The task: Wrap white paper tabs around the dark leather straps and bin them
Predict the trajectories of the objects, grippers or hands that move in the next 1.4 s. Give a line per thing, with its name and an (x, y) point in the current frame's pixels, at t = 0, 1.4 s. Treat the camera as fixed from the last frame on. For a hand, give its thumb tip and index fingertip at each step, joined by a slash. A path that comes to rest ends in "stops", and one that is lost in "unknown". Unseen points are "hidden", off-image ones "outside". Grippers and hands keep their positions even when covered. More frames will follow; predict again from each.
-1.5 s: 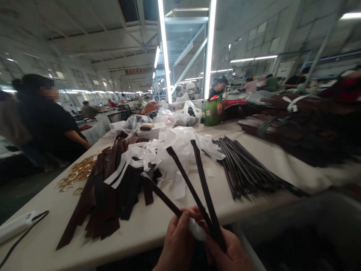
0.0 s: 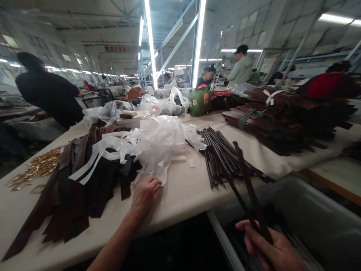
dark leather strap: (246, 209) (201, 164)
dark leather strap: (256, 206) (207, 170)
left hand: (159, 187)/(161, 185) (153, 168)/(158, 169)
right hand: (244, 224)/(236, 230) (193, 169)/(198, 173)

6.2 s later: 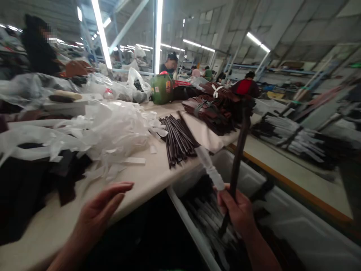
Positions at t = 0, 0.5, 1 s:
dark leather strap: (237, 166) (216, 169) (196, 173)
white paper tab: hidden (101, 199) (107, 186)
left hand: (123, 193)/(129, 188) (87, 207)/(87, 197) (100, 203)/(102, 206)

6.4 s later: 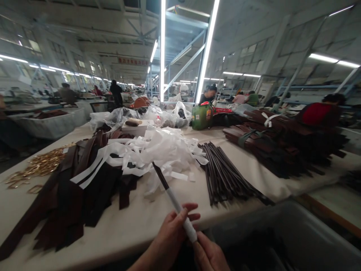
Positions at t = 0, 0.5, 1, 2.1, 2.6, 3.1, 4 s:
dark leather strap: (185, 221) (183, 229) (181, 222) hidden hidden hidden hidden
white paper tab: (182, 215) (181, 224) (182, 224) hidden hidden hidden hidden
white paper tab: hidden hidden hidden hidden hidden (155, 179) (166, 190)
left hand: (183, 204)/(189, 203) (176, 201)/(181, 208) (177, 204)/(175, 206) (177, 247)/(182, 251) (164, 188)/(156, 183) (156, 176)/(158, 182) (171, 193)/(170, 199)
right hand: (193, 238)/(188, 248) (189, 246)/(187, 261) (192, 241)/(184, 255) unknown

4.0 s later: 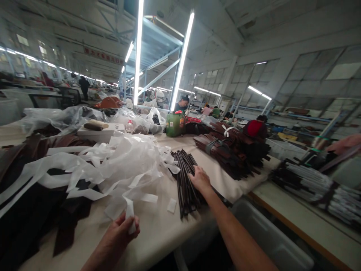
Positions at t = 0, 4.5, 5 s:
white paper tab: (130, 212) (150, 205) (143, 218)
dark leather strap: hidden (159, 221) (152, 227)
left hand: (136, 215)/(135, 221) (159, 218)/(166, 217) (154, 219)/(163, 217)

